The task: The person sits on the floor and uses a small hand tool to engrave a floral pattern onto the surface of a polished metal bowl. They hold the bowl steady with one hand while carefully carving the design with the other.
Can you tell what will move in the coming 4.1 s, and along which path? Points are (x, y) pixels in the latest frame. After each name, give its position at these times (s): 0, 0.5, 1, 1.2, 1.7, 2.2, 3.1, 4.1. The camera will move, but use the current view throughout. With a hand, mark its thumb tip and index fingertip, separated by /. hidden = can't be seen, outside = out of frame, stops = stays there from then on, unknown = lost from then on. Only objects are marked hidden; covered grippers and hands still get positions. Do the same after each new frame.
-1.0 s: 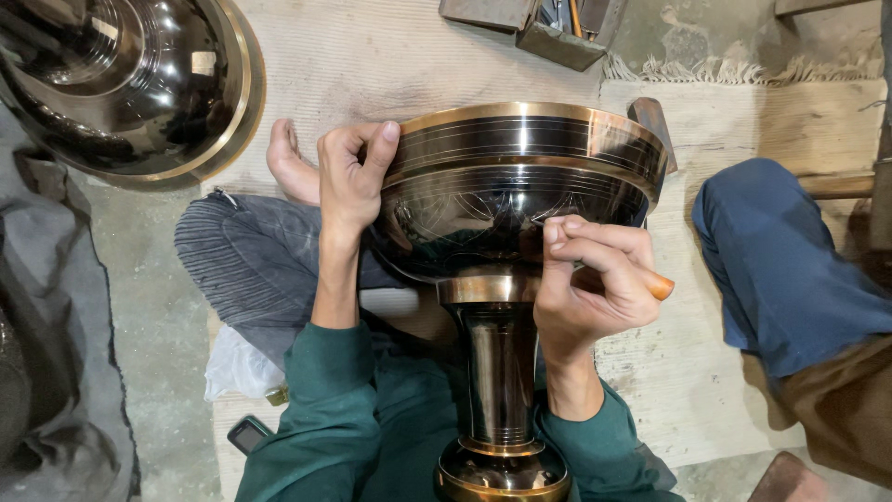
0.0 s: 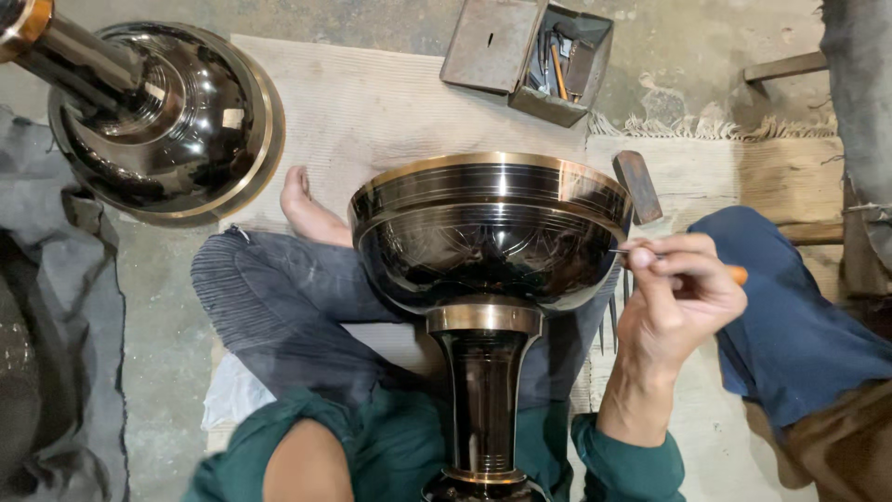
orange-handled engraving tool: (680, 264) (597, 199) (602, 246) (596, 254) (595, 266) (590, 255) (583, 251) (582, 253)
left hand: (394, 295)/(380, 260) (404, 308)/(393, 286) (407, 305)/(396, 289) (415, 306)/(403, 289) (503, 450)/(494, 427) (553, 481)/(525, 458) (549, 481)/(528, 451) (548, 484)/(531, 452)
right hand: (632, 249)/(651, 269) (549, 213)/(549, 209) (547, 225)/(560, 226) (545, 226)/(556, 233) (547, 228)/(551, 239) (538, 224)/(543, 235) (528, 229)/(532, 241) (526, 239)/(531, 251)

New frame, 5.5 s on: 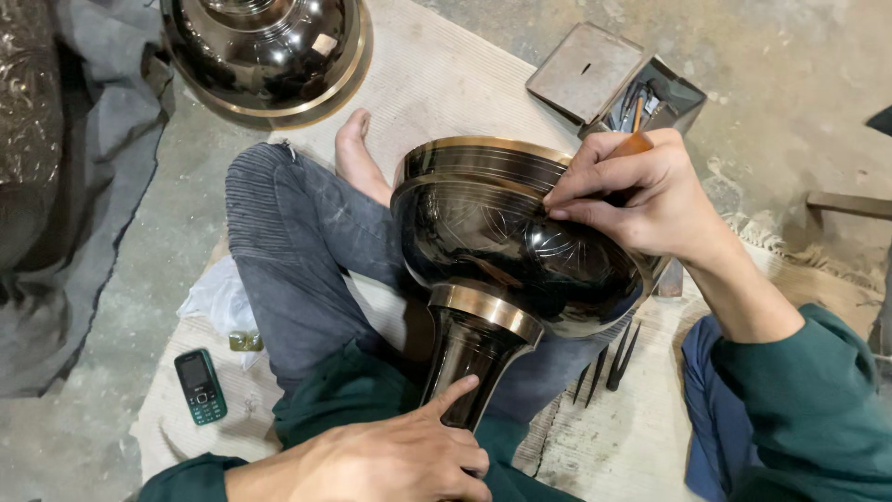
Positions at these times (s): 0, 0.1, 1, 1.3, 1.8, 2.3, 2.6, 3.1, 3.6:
orange-handled engraving tool: (596, 173) (596, 172) (595, 172) (594, 169) (593, 171) (595, 172) (595, 171) (621, 180) (661, 252)
left hand: (452, 498)/outside (454, 501)/outside outside outside outside outside outside (462, 494)/outside (462, 499)/outside
right hand: (561, 206)/(555, 198) (560, 204)/(552, 197) (560, 204)/(555, 202) (560, 202)/(550, 200) (561, 209)/(554, 207) (564, 219)/(561, 218) (567, 224)/(564, 220) (586, 220)/(584, 216) (605, 245)/(629, 226)

